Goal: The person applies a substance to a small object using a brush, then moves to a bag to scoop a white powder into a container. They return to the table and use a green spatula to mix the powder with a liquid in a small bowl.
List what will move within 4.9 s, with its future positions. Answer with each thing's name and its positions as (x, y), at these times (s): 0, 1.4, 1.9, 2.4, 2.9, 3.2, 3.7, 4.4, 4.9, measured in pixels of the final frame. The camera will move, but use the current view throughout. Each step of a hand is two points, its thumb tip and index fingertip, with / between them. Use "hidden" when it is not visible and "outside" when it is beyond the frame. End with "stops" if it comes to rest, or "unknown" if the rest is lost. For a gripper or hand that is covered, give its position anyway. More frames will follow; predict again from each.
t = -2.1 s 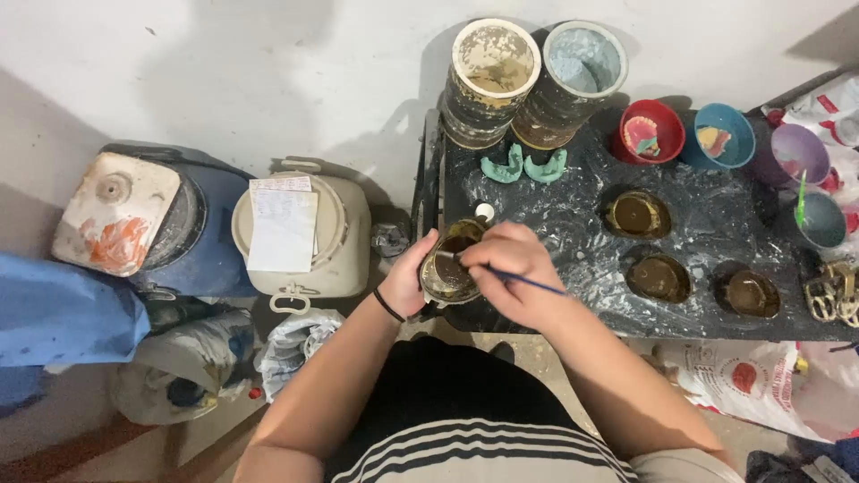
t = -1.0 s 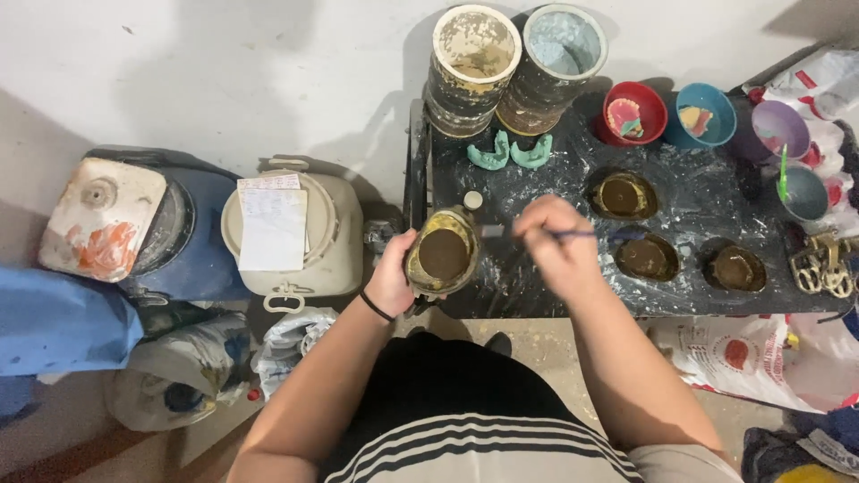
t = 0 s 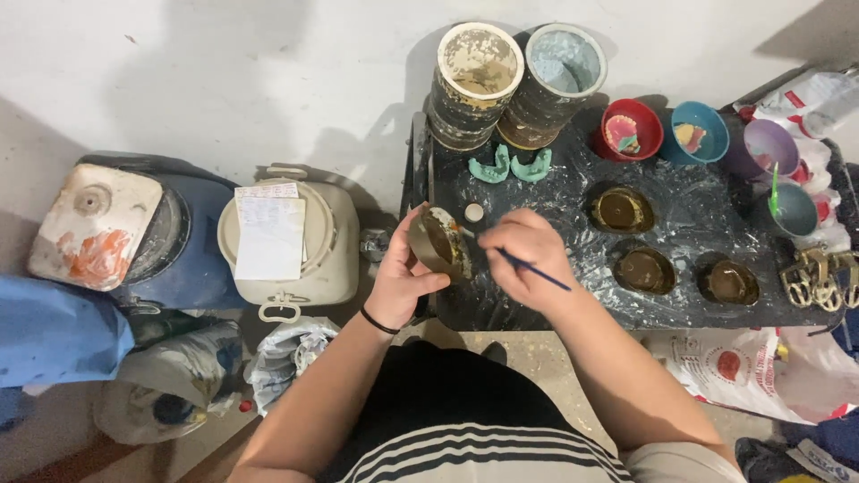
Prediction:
brass dental flask: (439, 244) (440, 250) (449, 298) (438, 260) (443, 259) (450, 260) (452, 262) (450, 253) (445, 249)
blue-handled paintbrush: (517, 260) hidden (473, 274) (521, 225) (516, 216) (512, 250) (519, 251) (518, 278) (528, 279)
left hand: (451, 280)/(420, 209) (459, 285)/(425, 212) (426, 261)/(461, 259) (409, 262)/(427, 225) (414, 261)/(428, 228) (435, 253)/(442, 224) (442, 262)/(442, 229) (448, 270)/(433, 210) (452, 281)/(429, 204)
right hand: (488, 250)/(482, 248) (511, 242)/(490, 233) (465, 337)/(451, 285) (504, 219)/(496, 208) (500, 211)/(498, 210) (481, 241)/(475, 241) (490, 238)/(486, 244) (492, 264)/(484, 265) (498, 270)/(495, 280)

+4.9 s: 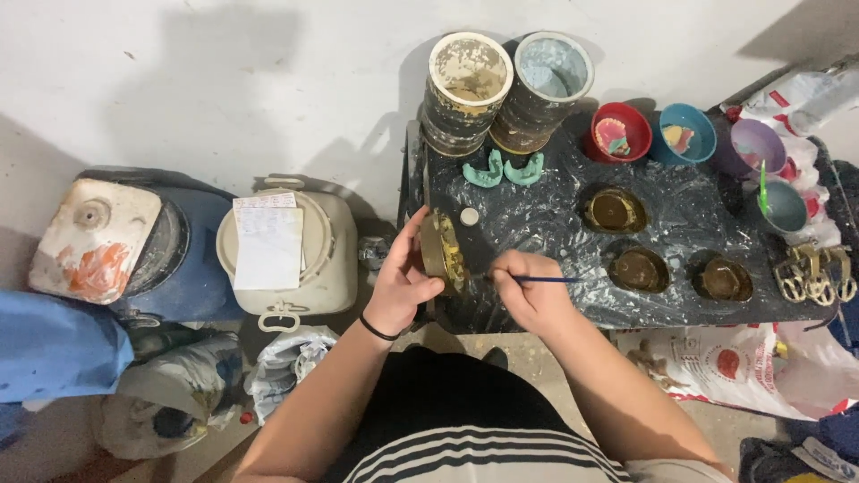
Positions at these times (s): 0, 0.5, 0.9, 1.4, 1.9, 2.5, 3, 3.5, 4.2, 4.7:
brass dental flask: (442, 251) (448, 273) (431, 272) (432, 259) (439, 259) (438, 259) (443, 260) (437, 262) (497, 254) (634, 267)
blue-handled paintbrush: (523, 279) (484, 265) (497, 222) (506, 218) (506, 256) (509, 256) (514, 267) (515, 255) (576, 263) (662, 264)
left hand: (448, 282)/(424, 208) (416, 298)/(437, 221) (396, 243)/(449, 247) (393, 228)/(448, 268) (410, 231)/(460, 256) (434, 241)/(435, 216) (441, 262)/(433, 216) (424, 253)/(441, 220) (487, 280)/(481, 210) (611, 317)/(611, 243)
right hand: (494, 271)/(491, 280) (446, 320)/(470, 259) (478, 246)/(467, 212) (489, 216)/(487, 215) (478, 247)/(483, 263) (480, 247)/(474, 249) (480, 254)/(479, 263) (488, 242)/(473, 236) (531, 285)/(551, 260) (622, 309)/(649, 260)

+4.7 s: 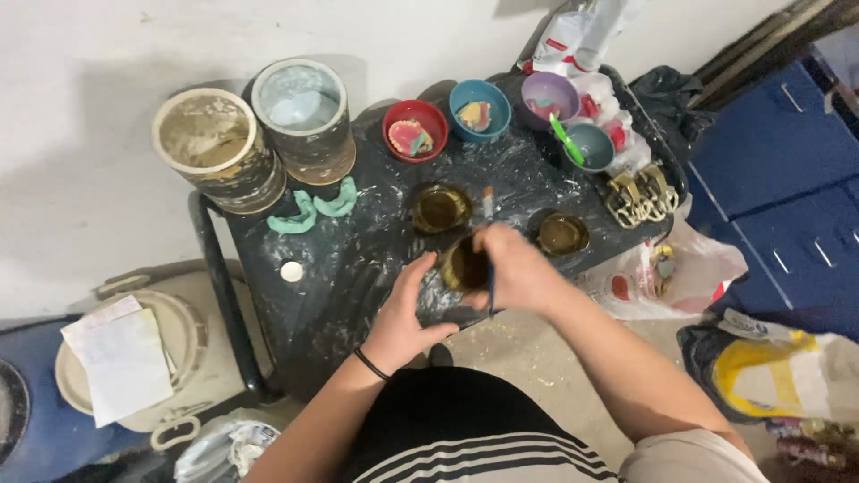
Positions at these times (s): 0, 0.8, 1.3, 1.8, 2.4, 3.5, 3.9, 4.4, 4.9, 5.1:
brass dental flask: (466, 264) (518, 197) stops
blue-handled paintbrush: (490, 251) (496, 209) (312, 369) outside outside hidden hidden hidden hidden hidden
small white cap: (291, 271) (290, 271) outside outside outside hidden hidden hidden hidden hidden
cylindrical container with cream rim: (220, 148) (220, 148) (220, 148) (220, 148) (220, 148) (220, 148) (223, 162) (287, 236) (561, 334) (650, 343)
left hand: (456, 325)/(432, 252) (305, 271)/(279, 270) (244, 468)/(211, 465) outside outside (289, 293)/(238, 253) (242, 180)/(213, 173) (304, 294)/(263, 281) (517, 373)/(511, 346) (602, 372)/(602, 347)
right hand: (470, 308)/(478, 251) (479, 245)/(481, 217) (322, 376)/(309, 378) outside outside (533, 374)/(552, 320) (593, 381)/(613, 344) (550, 351)/(563, 320) (630, 449)/(652, 427) outside

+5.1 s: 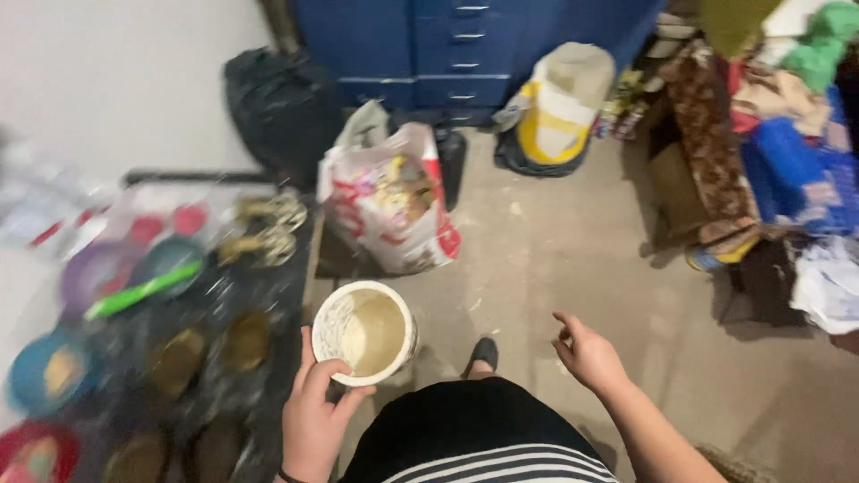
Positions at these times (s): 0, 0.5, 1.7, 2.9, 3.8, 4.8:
cylindrical container with cream rim: (365, 333) (505, 140) (535, 71) (524, 107) (540, 100) (545, 79)
left hand: (370, 389)/(348, 378) (488, 194)/(474, 189) (543, 105)/(532, 99) (534, 128)/(527, 127) (547, 121)/(540, 122) (552, 111)/(542, 102)
right hand: (558, 343)/(557, 317) (629, 274)/(634, 259) (589, 125)/(588, 130) (549, 142)/(544, 141) (555, 131)/(549, 127) (573, 86)/(569, 81)

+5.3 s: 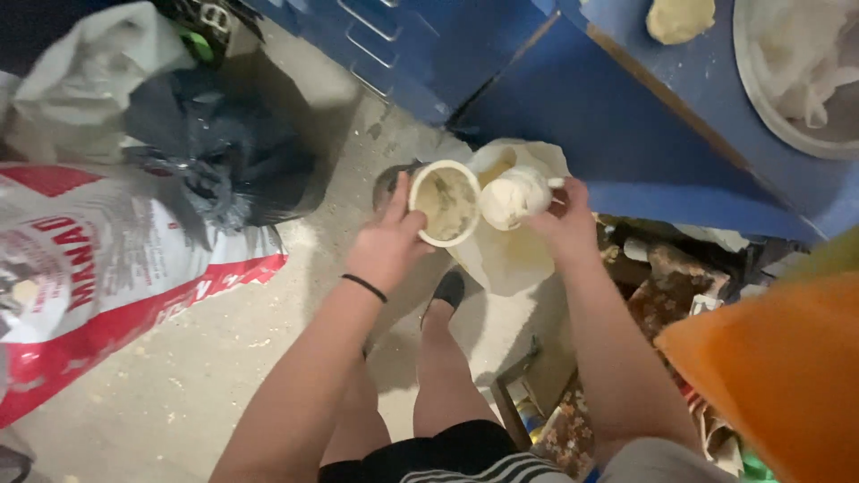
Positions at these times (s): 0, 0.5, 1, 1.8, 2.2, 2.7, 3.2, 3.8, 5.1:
cylindrical container with cream rim: (438, 203) (455, 211) (478, 220) (426, 254) (431, 245) (431, 249) (428, 234) (478, 220) (418, 276)
translucent plastic scoop cup: (515, 197) (499, 202) (562, 191) hidden hidden hidden (518, 213) (522, 214) (516, 224)
left hand: (427, 246)/(417, 228) (457, 267)/(433, 236) (463, 276)/(444, 249) (405, 283)/(402, 286) (409, 270)/(404, 270) (406, 278)/(399, 276) (412, 278)/(395, 262) (470, 277)/(455, 243) (396, 319)/(387, 303)
right hand: (527, 219)/(562, 184) (506, 226)/(497, 245) (536, 243)/(587, 246) (479, 208)/(477, 197) (465, 207)/(467, 197) (465, 196)/(473, 195) (528, 217)/(550, 197) (510, 249)/(520, 256) (525, 252)/(525, 227)

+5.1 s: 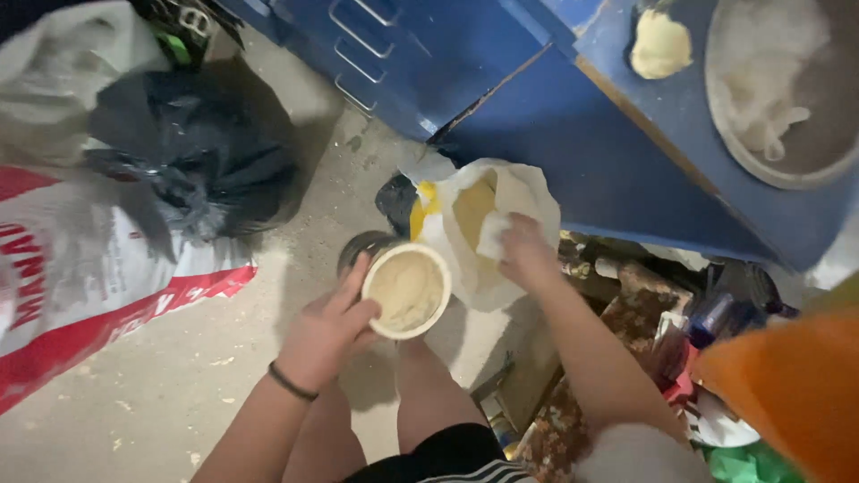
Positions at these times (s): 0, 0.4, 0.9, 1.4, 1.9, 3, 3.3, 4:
cylindrical container with cream rim: (401, 286) (390, 269) (394, 265) (395, 268) (406, 255) (470, 258) (470, 273) (280, 380)
translucent plastic scoop cup: (494, 236) hidden hidden hidden (488, 212) (526, 262) (597, 260) hidden
left hand: (378, 329)/(370, 312) (358, 293)/(360, 296) (361, 295)/(362, 284) (366, 302)/(359, 288) (386, 299)/(374, 279) (462, 321)/(439, 289) (448, 333)/(426, 304) (286, 457)/(257, 436)
right hand: (503, 263)/(503, 239) (448, 214)/(454, 211) (448, 213)/(459, 209) (462, 217)/(464, 215) (504, 214)/(511, 204) (524, 307)/(528, 315) (556, 314)/(622, 349) (521, 243)/(526, 237)

